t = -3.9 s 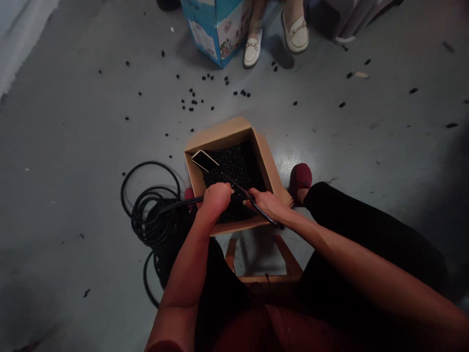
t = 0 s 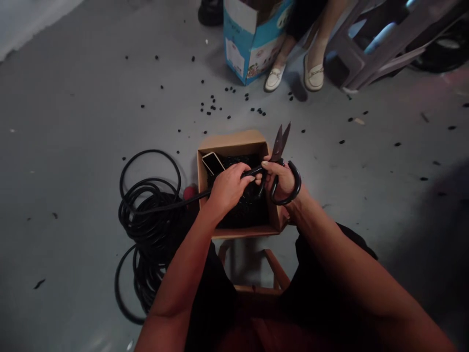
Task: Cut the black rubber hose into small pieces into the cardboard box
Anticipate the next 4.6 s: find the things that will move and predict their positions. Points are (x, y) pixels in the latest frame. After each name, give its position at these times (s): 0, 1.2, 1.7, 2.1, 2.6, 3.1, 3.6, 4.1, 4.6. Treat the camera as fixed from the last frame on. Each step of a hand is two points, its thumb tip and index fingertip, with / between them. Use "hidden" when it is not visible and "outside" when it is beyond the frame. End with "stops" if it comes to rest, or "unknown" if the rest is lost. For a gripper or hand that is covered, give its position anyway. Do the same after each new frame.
large black scissors: (278, 164) (247, 181) (248, 180) (249, 179) (250, 180) (249, 187) (244, 201) (248, 205) (252, 203)
coiled black rubber hose: (150, 215) (149, 210) (155, 201) (155, 201) (159, 200) (159, 201) (158, 206) (160, 206) (163, 204)
left hand: (248, 176)/(251, 173) (221, 166)/(224, 158) (228, 169)/(232, 165) (228, 170)/(233, 167) (232, 171)/(237, 167) (233, 177)/(237, 173) (231, 191)/(228, 197) (234, 193)/(231, 197) (238, 186)/(240, 190)
right hand: (261, 164)/(265, 159) (236, 192)/(238, 175) (236, 194)/(240, 174) (239, 193)/(240, 176) (241, 190)/(244, 179) (246, 193)/(248, 191) (241, 210)/(244, 211) (243, 212)/(247, 212) (245, 207)/(249, 209)

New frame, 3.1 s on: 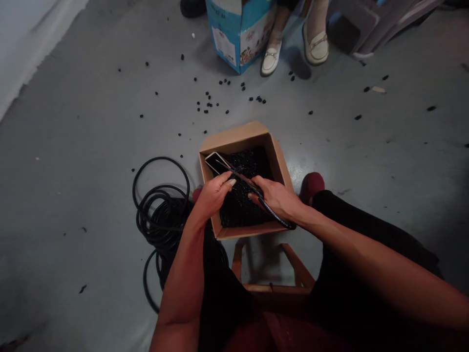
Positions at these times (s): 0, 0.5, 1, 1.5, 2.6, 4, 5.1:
large black scissors: (254, 188) (251, 203) (256, 206) (260, 203) (266, 188) (267, 189) (266, 194)
left hand: (234, 180)/(239, 175) (236, 194)/(234, 199) (240, 194)/(238, 198) (243, 187)/(246, 190) (244, 177)/(244, 170) (251, 178)/(249, 191) (244, 183)/(244, 184)
right hand: (252, 195)/(253, 193) (249, 212)/(252, 213) (251, 214)/(255, 214) (253, 208)/(258, 210) (258, 202)/(258, 186) (264, 195)/(263, 189) (260, 197)/(264, 196)

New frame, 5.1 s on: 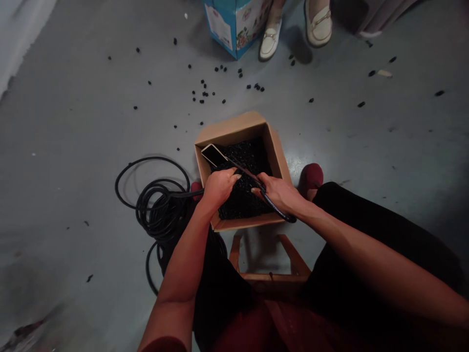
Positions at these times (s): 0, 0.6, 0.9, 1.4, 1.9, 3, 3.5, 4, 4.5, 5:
large black scissors: (260, 186) (257, 191) (255, 193) (262, 187) (278, 162) (278, 155) (290, 151) (261, 179) stops
coiled black rubber hose: (160, 207) (160, 208) (161, 208) (163, 208) (165, 208) (171, 207) (170, 207) (160, 209) stops
left hand: (238, 175)/(238, 176) (234, 182)/(231, 187) (234, 185)/(232, 191) (240, 178)/(236, 190) (251, 177)/(254, 163) (261, 184)/(259, 182) (253, 174)/(254, 168) (229, 160)/(233, 158) (233, 162)/(236, 157) (235, 164)/(238, 159)
right hand: (254, 189)/(258, 188) (253, 196)/(257, 194) (253, 198)/(256, 197) (253, 192)/(258, 194) (263, 172)/(267, 163) (264, 175)/(265, 160) (272, 160)/(275, 150) (250, 188)/(252, 182) (248, 191)/(250, 185) (248, 192)/(251, 183)

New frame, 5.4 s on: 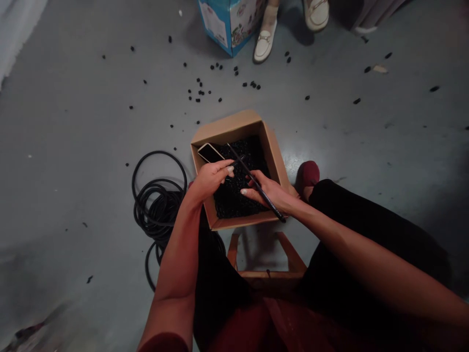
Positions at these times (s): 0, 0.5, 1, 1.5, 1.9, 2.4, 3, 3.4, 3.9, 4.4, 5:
large black scissors: (254, 182) (256, 181) (256, 182) (257, 183) (257, 183) (256, 186) (250, 195) (255, 191) (258, 181) stops
left hand: (232, 167)/(238, 165) (235, 168)/(240, 166) (236, 167)/(233, 183) (235, 170)/(237, 167) (235, 171)/(235, 171) (233, 176)/(232, 179) (230, 186)/(227, 188) (235, 177)/(236, 183) (230, 164)/(231, 152) (228, 161)/(231, 165) (234, 163)/(237, 163)
right hand: (242, 192)/(246, 179) (248, 185)/(251, 181) (251, 186)/(254, 182) (248, 188)/(252, 181) (248, 186)/(255, 183) (249, 190)/(254, 189) (246, 201)/(250, 202) (247, 195)/(252, 198) (246, 182)/(253, 189) (246, 186)/(249, 180) (245, 191)/(247, 181)

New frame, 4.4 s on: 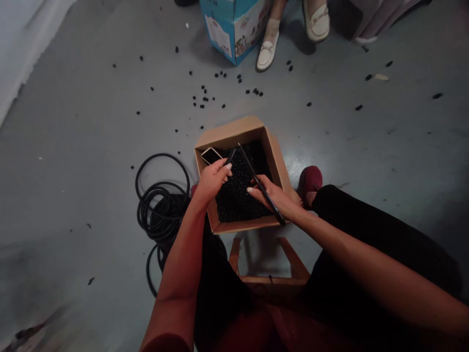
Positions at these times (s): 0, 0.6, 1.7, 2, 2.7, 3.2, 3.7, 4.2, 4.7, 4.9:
large black scissors: (259, 183) (258, 185) (260, 187) (260, 186) (262, 188) (260, 189) (255, 197) (265, 176) (274, 163) (277, 162)
coiled black rubber hose: (161, 211) (165, 210) (168, 209) (167, 209) (168, 209) (167, 209) (166, 209) (167, 209) (171, 208) (171, 208)
left hand: (231, 166)/(234, 170) (237, 168)/(240, 168) (241, 176)/(243, 182) (241, 177)/(241, 184) (241, 177)/(242, 178) (240, 179)/(238, 182) (235, 188)/(232, 190) (241, 181)/(247, 171) (255, 191)/(255, 171) (257, 191)/(258, 177)
right hand: (248, 190)/(252, 184) (248, 195)/(250, 185) (251, 193)/(254, 187) (253, 192)/(256, 188) (251, 193)/(257, 184) (254, 193)/(258, 191) (251, 202)/(255, 201) (252, 181)/(257, 180) (259, 175)/(261, 167) (262, 172)/(265, 164)

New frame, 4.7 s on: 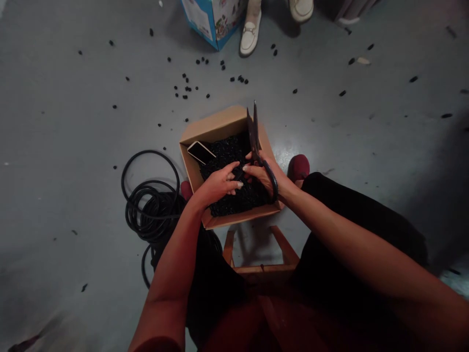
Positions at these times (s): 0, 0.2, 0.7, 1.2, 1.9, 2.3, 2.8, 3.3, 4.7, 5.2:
large black scissors: (258, 154) (261, 154) (265, 152) (247, 173) (245, 176) (246, 176) (246, 176) (246, 176) (246, 178) (242, 185)
coiled black rubber hose: (152, 210) (152, 210) (151, 210) (142, 214) (146, 211) (147, 211) stops
left hand: (241, 185)/(240, 164) (242, 185)/(243, 170) (231, 170)/(234, 166) (215, 155)/(221, 155) (222, 159)/(227, 155) (221, 159)/(225, 154) (221, 160)/(226, 156) (219, 161)/(225, 158) (219, 167)/(224, 164) (218, 176)/(222, 177)
right hand: (243, 169)/(246, 160) (246, 165)/(250, 156) (250, 160)/(254, 153) (235, 182)/(238, 175) (233, 185)/(235, 178) (234, 184)/(234, 178) (233, 184)/(234, 178) (235, 184)/(234, 179) (236, 182)/(242, 185) (235, 189)/(245, 194)

